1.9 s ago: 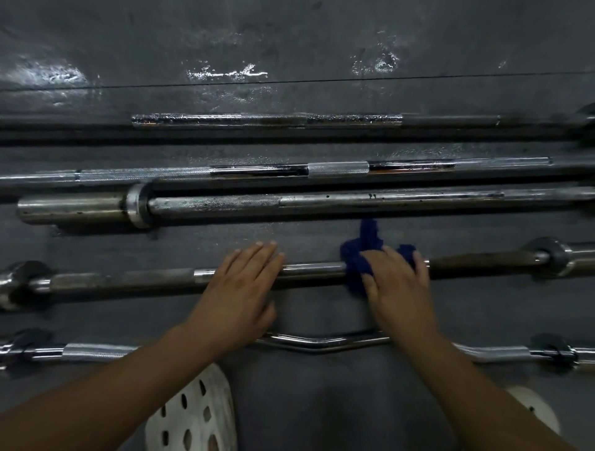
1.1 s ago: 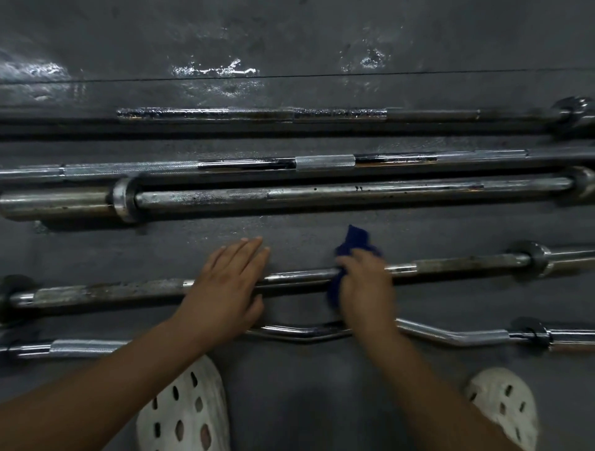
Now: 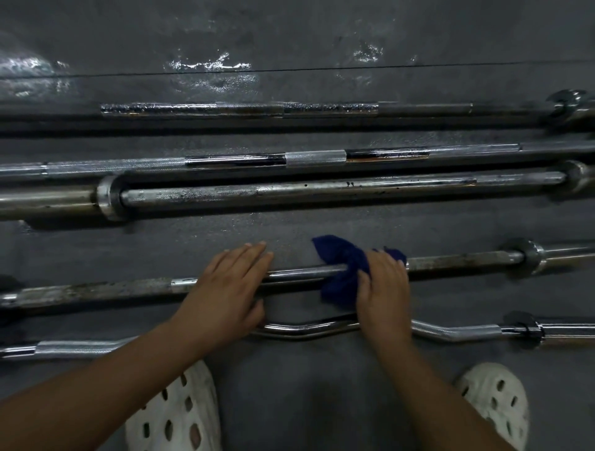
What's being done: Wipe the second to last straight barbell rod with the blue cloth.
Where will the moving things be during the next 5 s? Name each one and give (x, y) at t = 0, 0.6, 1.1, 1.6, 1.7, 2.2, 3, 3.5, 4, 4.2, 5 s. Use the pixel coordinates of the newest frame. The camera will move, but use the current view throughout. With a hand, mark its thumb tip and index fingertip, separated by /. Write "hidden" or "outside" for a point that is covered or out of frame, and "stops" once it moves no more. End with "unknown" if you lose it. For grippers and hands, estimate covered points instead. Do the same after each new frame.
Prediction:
blue cloth: (351, 268) (345, 266) (368, 233) (353, 243) (362, 240) (377, 261) (306, 260) (369, 228) (324, 253) (347, 256) (334, 263)
short straight barbell with smooth chrome center: (290, 275) (286, 255) (287, 245) (285, 245) (287, 248) (289, 276) (286, 249) (287, 244) (287, 255) (289, 254) (286, 274)
left hand: (256, 305)/(263, 260) (254, 303)/(263, 258) (252, 296)/(256, 253) (247, 297)/(252, 253) (247, 295)/(251, 252) (245, 306)/(251, 261) (250, 293)/(255, 250) (245, 292)/(250, 250) (246, 296)/(250, 253) (244, 298)/(250, 255) (238, 300)/(244, 256)
right hand: (367, 271)/(362, 256) (359, 254)/(347, 241) (362, 255)/(355, 228) (376, 250)/(366, 226) (371, 255)/(361, 233) (384, 287)/(387, 255) (326, 260)/(327, 247) (357, 252)/(360, 229) (357, 240)/(347, 209) (368, 249)/(364, 233) (355, 279)/(343, 258)

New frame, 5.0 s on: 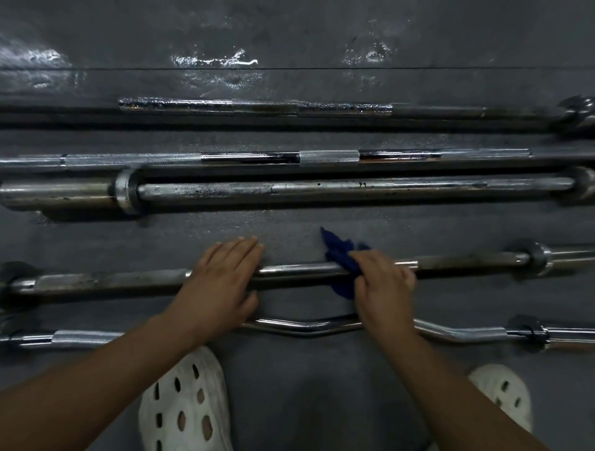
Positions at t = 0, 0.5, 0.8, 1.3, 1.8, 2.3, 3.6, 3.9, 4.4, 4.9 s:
blue cloth: (345, 262) (357, 275) (349, 256) (371, 248) (362, 263) (344, 229) (360, 237) (347, 244) (337, 272) (391, 258)
short straight barbell with smooth chrome center: (297, 272) (299, 279) (298, 278) (299, 279) (302, 266) (301, 226) (301, 241) (303, 257) (303, 273) (301, 273)
left hand: (251, 296)/(256, 253) (247, 301)/(252, 258) (254, 300)/(259, 256) (257, 300)/(262, 257) (261, 296)/(265, 252) (254, 276)/(255, 234) (258, 284)/(261, 240) (251, 298)/(260, 258) (245, 290)/(248, 258) (240, 301)/(244, 267)
right hand: (365, 279)/(354, 257) (384, 274)/(375, 262) (384, 258)/(376, 228) (370, 264)/(368, 252) (358, 265)/(372, 261) (344, 239)/(348, 221) (379, 234)/(378, 216) (364, 243)/(361, 228) (351, 278)/(349, 260) (390, 267)/(398, 246)

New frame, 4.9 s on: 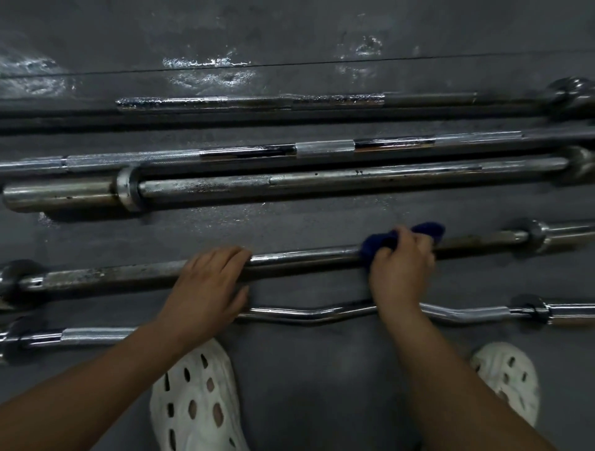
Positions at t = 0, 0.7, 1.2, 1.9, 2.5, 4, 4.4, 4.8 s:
blue cloth: (390, 242) (379, 284) (375, 296) (256, 253) (263, 255) (249, 233) (258, 247) (203, 272)
short straight barbell with smooth chrome center: (303, 259) (292, 273) (292, 273) (290, 259) (290, 258) (288, 238) (288, 253) (291, 265)
left hand: (245, 290)/(246, 257) (190, 339)/(205, 281) (175, 331)/(192, 282) (201, 300)/(210, 261) (184, 312)/(195, 264) (176, 291)/(183, 243) (177, 300)/(187, 260) (180, 308)/(189, 269)
right hand: (390, 251)/(397, 230) (404, 292)/(388, 266) (391, 285)/(372, 270) (269, 281)/(264, 253) (272, 290)/(259, 252) (260, 260)/(249, 234) (275, 276)/(263, 250) (213, 293)/(205, 260)

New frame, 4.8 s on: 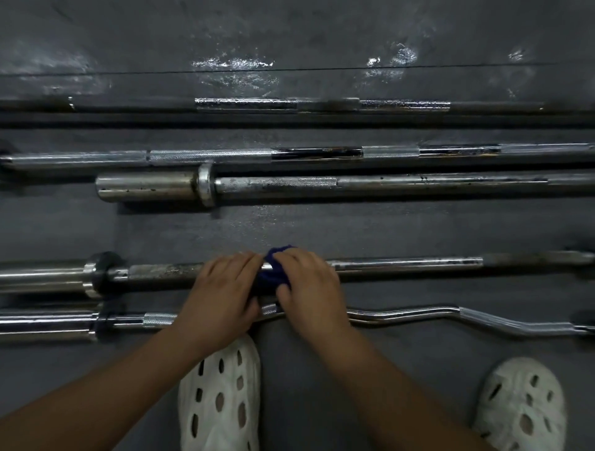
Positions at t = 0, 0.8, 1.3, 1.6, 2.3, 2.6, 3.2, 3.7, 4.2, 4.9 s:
blue cloth: (273, 268) (387, 233) (335, 225) (276, 218) (293, 229) (373, 185) (330, 206) (337, 265) (343, 248) (368, 226)
short straight barbell with smooth chrome center: (363, 267) (361, 234) (363, 217) (364, 218) (366, 215) (366, 216) (367, 229) (365, 246) stops
left hand: (253, 301)/(257, 264) (249, 276)/(254, 238) (247, 274)/(254, 233) (255, 274)/(258, 231) (253, 273)/(257, 226) (253, 270)/(258, 224) (252, 271)/(257, 230) (254, 287)/(257, 245) stops
right hand: (283, 289)/(276, 256) (398, 255)/(395, 222) (350, 240)/(343, 209) (293, 242)/(280, 216) (299, 226)/(301, 220) (364, 209)/(368, 193) (340, 224)/(341, 209) (330, 270)/(341, 255) (350, 244)/(356, 231) (397, 226)/(402, 190)

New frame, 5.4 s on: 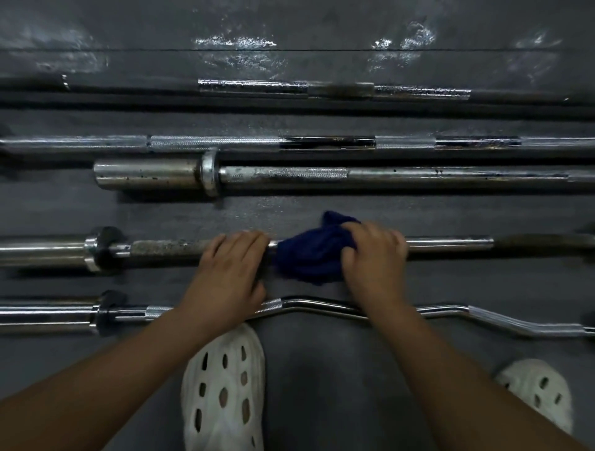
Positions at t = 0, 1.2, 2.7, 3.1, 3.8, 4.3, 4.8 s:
blue cloth: (318, 251) (334, 219) (301, 401) (257, 313) (271, 227) (231, 223) (211, 238)
short straight barbell with smooth chrome center: (374, 246) (374, 232) (407, 422) (358, 320) (373, 244) (369, 239) (363, 256)
left hand: (257, 285)/(263, 241) (256, 286)/(257, 234) (116, 379)/(121, 278) (47, 324)/(73, 247) (157, 295)/(171, 245) (178, 285)/(175, 233) (169, 302)/(171, 257)
right hand: (348, 252)/(341, 228) (338, 241)/(339, 226) (374, 402)/(323, 362) (296, 291)/(260, 270) (277, 243)/(280, 223) (233, 245)/(234, 230) (225, 263)/(223, 239)

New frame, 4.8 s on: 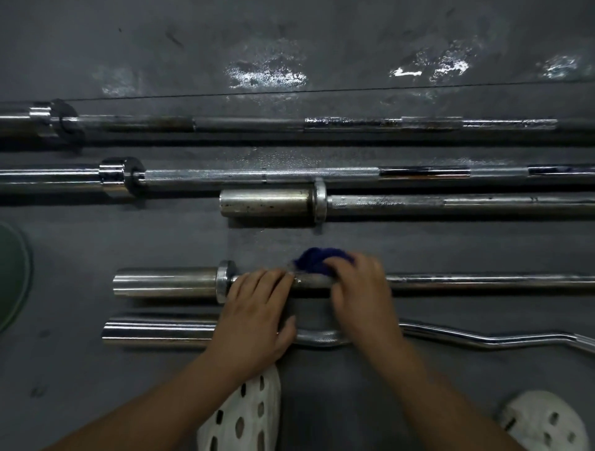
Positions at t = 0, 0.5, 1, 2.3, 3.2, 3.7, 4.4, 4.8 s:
blue cloth: (324, 261) (326, 255) (332, 264) (245, 262) (323, 277) (320, 240) (286, 256) (276, 242)
short straight barbell with smooth chrome center: (496, 282) (488, 275) (484, 250) (471, 285) (471, 274) (466, 261) (457, 259) (461, 258)
left hand: (292, 322)/(287, 279) (297, 310)/(284, 261) (272, 307)/(270, 267) (238, 289)/(238, 255) (248, 301)/(253, 264) (244, 297)/(245, 250) (242, 290)/(241, 238) (247, 287)/(241, 234)
right hand: (341, 285)/(333, 263) (336, 277)/(322, 266) (349, 267)/(348, 248) (254, 302)/(236, 278) (342, 278)/(323, 261) (307, 276)/(304, 248) (295, 269)/(295, 251) (259, 297)/(252, 252)

